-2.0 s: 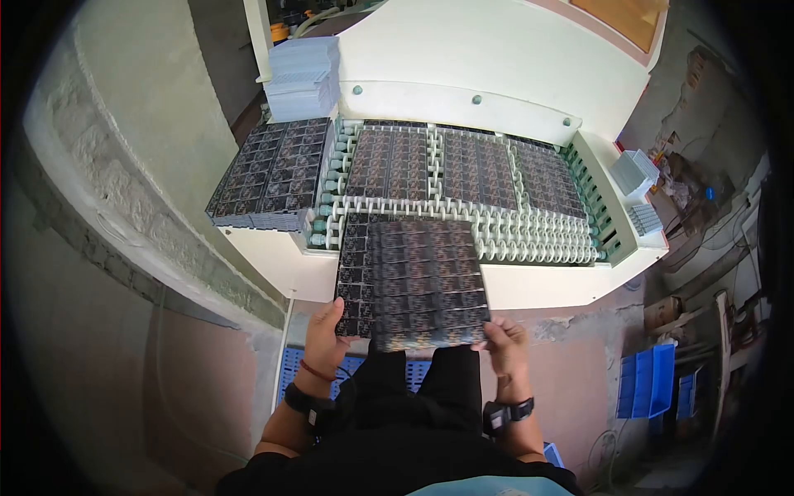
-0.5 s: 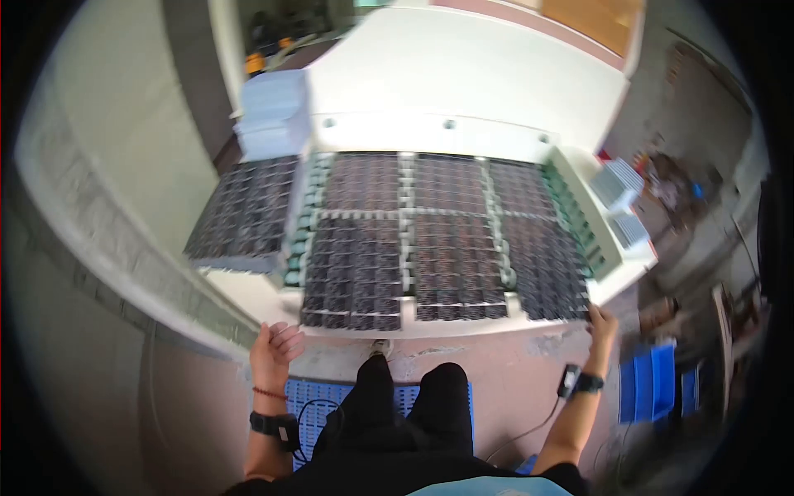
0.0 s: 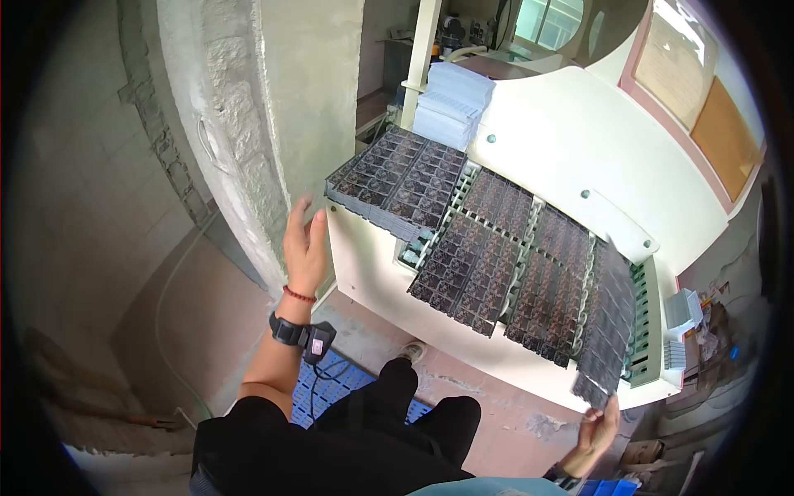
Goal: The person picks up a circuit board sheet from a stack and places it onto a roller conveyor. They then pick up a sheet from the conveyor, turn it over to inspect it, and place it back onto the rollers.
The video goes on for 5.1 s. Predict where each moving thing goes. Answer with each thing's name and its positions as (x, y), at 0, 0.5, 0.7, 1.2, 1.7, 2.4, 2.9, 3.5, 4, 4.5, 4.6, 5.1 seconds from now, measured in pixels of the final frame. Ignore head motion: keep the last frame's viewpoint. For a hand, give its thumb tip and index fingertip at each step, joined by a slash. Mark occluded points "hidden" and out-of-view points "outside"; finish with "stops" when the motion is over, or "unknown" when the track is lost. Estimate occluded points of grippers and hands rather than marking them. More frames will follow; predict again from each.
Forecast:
black circuit board sheet: (605, 322) (415, 183) (402, 178) (463, 267) (485, 325) (471, 326) (467, 327) (475, 331) (559, 365) (554, 338) (566, 344) (610, 357)
black circuit board sheet: hidden hidden hidden hidden hidden hidden hidden hidden (458, 308) (463, 294) (464, 293) (467, 284)
left hand: (316, 212)/(310, 197) (345, 207)/(333, 183) (351, 216)/(339, 190) (374, 291)/(402, 281) (421, 345)/(438, 343) (410, 346)/(425, 343) (405, 345)/(418, 343) (409, 347)/(422, 347) (401, 328)/(411, 328) (408, 311)/(418, 310) (410, 310)/(420, 309) (412, 299)/(420, 300)
right hand: (613, 401)/(611, 388) (472, 228)/(468, 227) (448, 211)/(445, 215) (501, 334)/(497, 328) (502, 387)/(498, 380) (494, 389)/(488, 384) (489, 389)/(483, 384) (499, 391)/(491, 394) (562, 420)/(556, 423) (564, 388)/(558, 391) (575, 399)/(569, 400) (615, 402)/(609, 404)

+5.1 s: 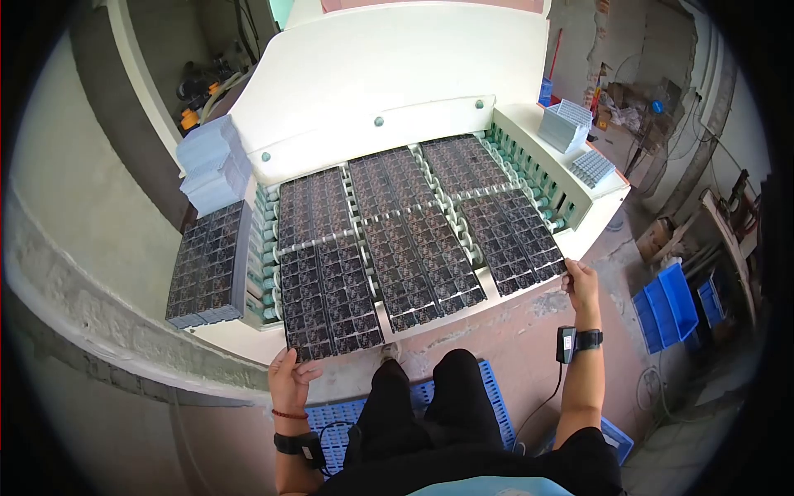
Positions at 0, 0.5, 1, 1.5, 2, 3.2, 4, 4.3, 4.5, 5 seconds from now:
black circuit board sheet: (512, 239) (442, 167) stops
black circuit board sheet: (328, 296) (299, 234) stops
black circuit board sheet: (207, 262) (207, 262) (212, 267) (235, 251) (318, 272) (345, 331) (345, 339) (345, 338) (348, 332) (393, 316)
left hand: (290, 350)/(299, 344) (205, 368)/(205, 359) (181, 332)/(165, 337) (216, 353)/(184, 345) (252, 378)/(241, 353) (314, 402)/(325, 384) (315, 405)/(327, 389) (318, 403)/(328, 388) (325, 398)/(332, 386) (312, 385)/(319, 375)
right hand: (569, 259)/(564, 265) (535, 312)/(530, 323) (430, 347)/(433, 353) (254, 267)/(266, 273) (369, 289)/(368, 298) (405, 371)/(401, 369) (402, 374)/(397, 371) (403, 372)/(399, 370) (419, 362)/(417, 367) (465, 333)/(461, 338)

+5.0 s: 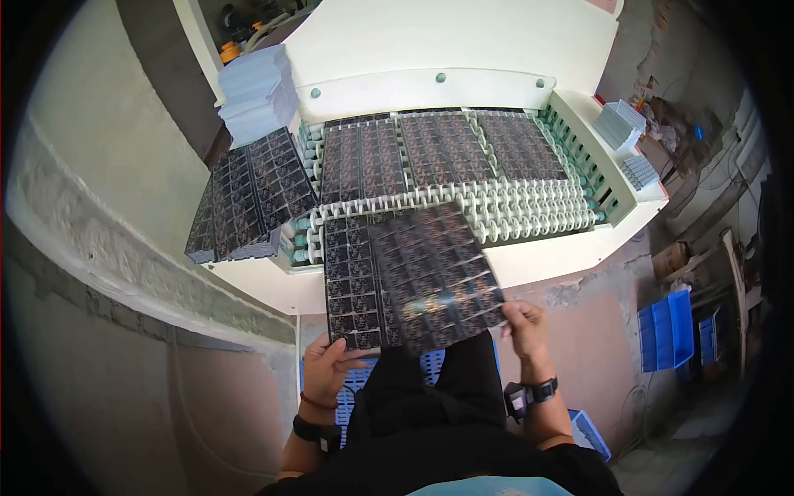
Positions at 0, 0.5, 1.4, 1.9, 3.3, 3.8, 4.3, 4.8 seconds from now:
black circuit board sheet: (437, 277) (479, 239) (556, 214) (527, 148) stops
black circuit board sheet: (362, 283) (367, 254) (362, 174) stops
black circuit board sheet: (263, 188) (263, 188) (263, 188) (263, 188) (387, 273) (404, 290) (409, 292) (410, 293)
left hand: (342, 340)/(351, 330) (324, 311)/(331, 302) (284, 312)/(302, 310) (187, 277)/(175, 269) (316, 340)/(349, 318) (367, 353)/(383, 340) (369, 351)/(378, 340) (369, 350)/(376, 342)
right hand: (506, 306)/(501, 311) (537, 274)/(531, 282) (611, 244)/(604, 252) (538, 283)/(531, 293) (457, 306)/(454, 311) (474, 327)/(468, 327) (478, 338)/(478, 322) (476, 341)/(471, 336)

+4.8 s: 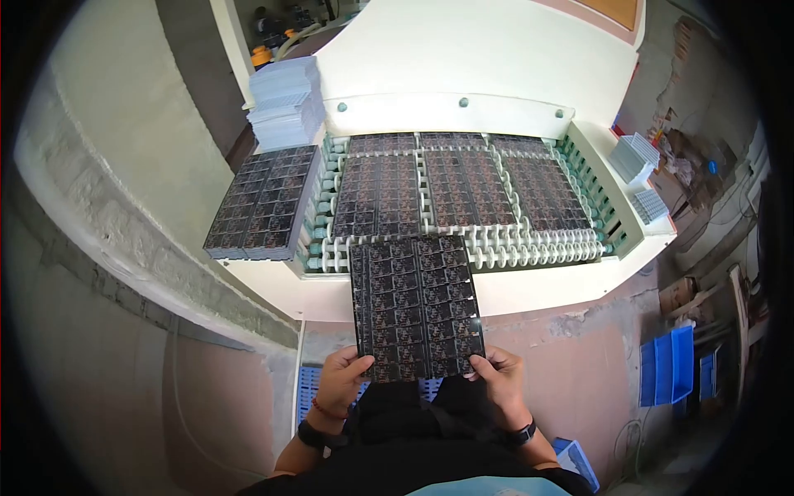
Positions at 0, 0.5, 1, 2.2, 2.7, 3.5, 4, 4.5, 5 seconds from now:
black circuit board sheet: (416, 308) (422, 305) (502, 292) (567, 252) (588, 276) (289, 198) (280, 201) (382, 282) (391, 283)
black circuit board sheet: hidden hidden (387, 295) (380, 262) (386, 187) stops
left hand: (370, 357)/(377, 350) (359, 350)/(370, 345) (337, 336)/(349, 331) (331, 303)/(338, 298) (289, 310)/(299, 306) unknown
right hand: (473, 357)/(469, 352) (488, 349)/(484, 349) (555, 331)/(550, 332) (612, 279)/(606, 281) (632, 316)/(627, 317) (333, 220)/(339, 216) (313, 223)/(317, 225) (452, 333)/(447, 325) (460, 341)/(454, 329)

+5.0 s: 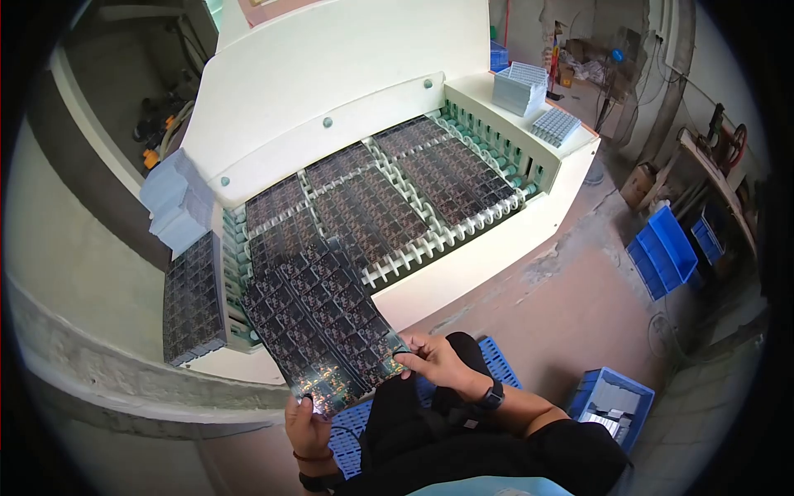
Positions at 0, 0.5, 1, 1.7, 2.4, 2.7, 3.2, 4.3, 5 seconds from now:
black circuit board sheet: (323, 326) (327, 331) (331, 333) (342, 335) (375, 320) (421, 279) (438, 252) (516, 214) (201, 297)
black circuit board sheet: hidden hidden hidden hidden (292, 359) (295, 349) (283, 324) (261, 316) (261, 316)
left hand: (307, 399)/(309, 377) (315, 400)/(316, 382) (317, 401)/(318, 383) (323, 402)/(324, 383) (309, 395)/(319, 382) (296, 388)/(302, 374) (279, 368)/(285, 357) (252, 379)/(265, 368) (161, 358)/(159, 354)
right hand: (398, 357)/(388, 348) (399, 365)/(396, 345) (399, 370)/(402, 345) (405, 370)/(414, 352) (443, 332)/(444, 323) (481, 292)/(482, 285) (500, 253)/(497, 245) (571, 259)/(558, 251) (242, 296)/(239, 287)

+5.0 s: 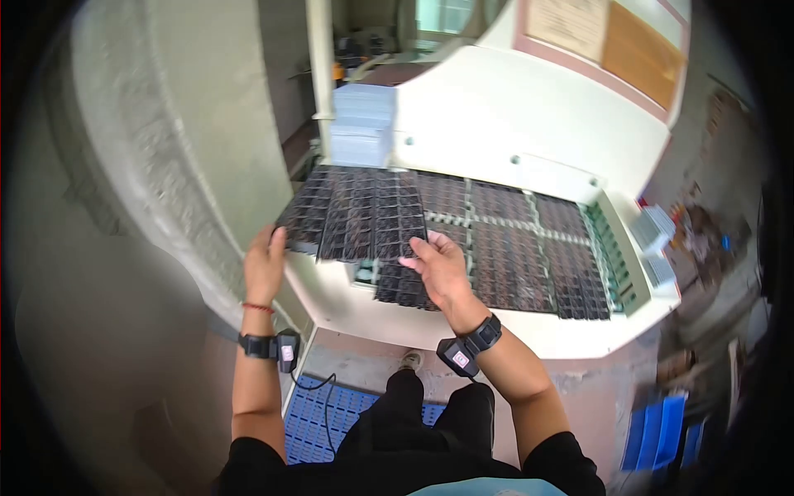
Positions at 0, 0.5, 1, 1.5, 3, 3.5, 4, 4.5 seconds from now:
black circuit board sheet: (373, 215) (350, 212) (465, 304) (462, 320) (451, 325) (521, 329) (515, 307) (515, 299)
black circuit board sheet: hidden hidden hidden hidden hidden (427, 318) (428, 300) (430, 291)
left hand: (280, 231)/(271, 227) (301, 249)/(287, 236) (377, 351)/(395, 341) (409, 364)/(425, 358) (397, 366)/(414, 360) (369, 353)/(385, 352) (371, 335)/(385, 332) (367, 332)/(381, 330)
right hand: (414, 240)/(413, 232) (385, 235)/(383, 236) (498, 355)/(497, 348) (490, 374)/(491, 366) (487, 380)/(483, 377) (561, 369)/(555, 371) (560, 344)/(552, 346) (566, 349)/(556, 350)

